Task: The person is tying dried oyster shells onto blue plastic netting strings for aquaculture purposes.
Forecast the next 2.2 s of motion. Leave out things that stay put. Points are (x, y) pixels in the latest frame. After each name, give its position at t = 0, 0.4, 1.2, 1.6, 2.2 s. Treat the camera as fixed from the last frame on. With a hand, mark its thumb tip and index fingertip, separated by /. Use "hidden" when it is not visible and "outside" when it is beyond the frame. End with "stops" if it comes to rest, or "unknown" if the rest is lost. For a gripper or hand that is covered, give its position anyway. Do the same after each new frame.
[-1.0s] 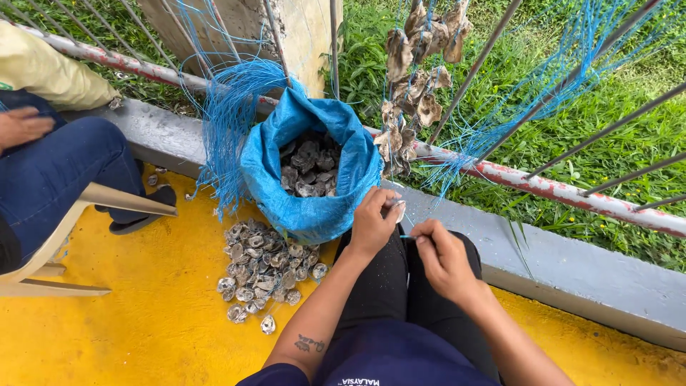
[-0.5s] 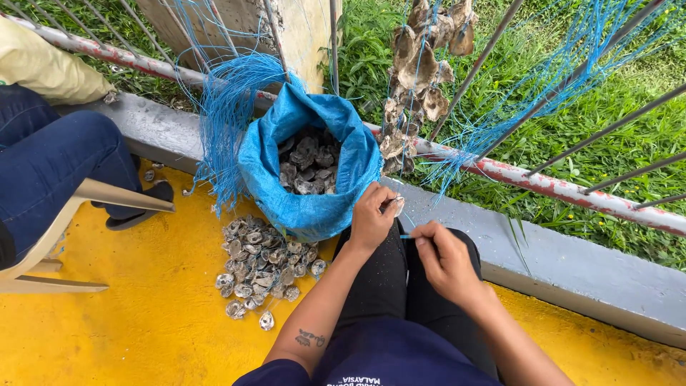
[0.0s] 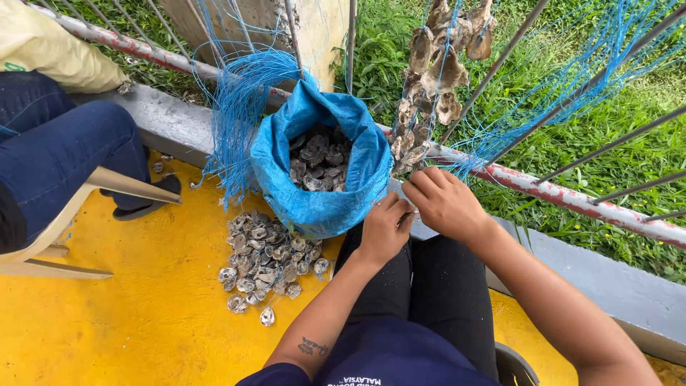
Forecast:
dried oyster shell: (406, 214) (401, 206) (415, 191) (415, 198) (423, 214)
blue plastic string: (409, 193) (416, 189) (433, 187) (428, 200) (424, 236)
left hand: (413, 216)/(410, 213) (409, 206)/(405, 202) (425, 192)/(419, 187) (420, 200)/(418, 194) (426, 210)/(420, 206)
right hand: (421, 201)/(408, 186) (432, 202)/(427, 190) (434, 197)/(440, 181) (430, 220)/(424, 215) (405, 284)/(406, 272)

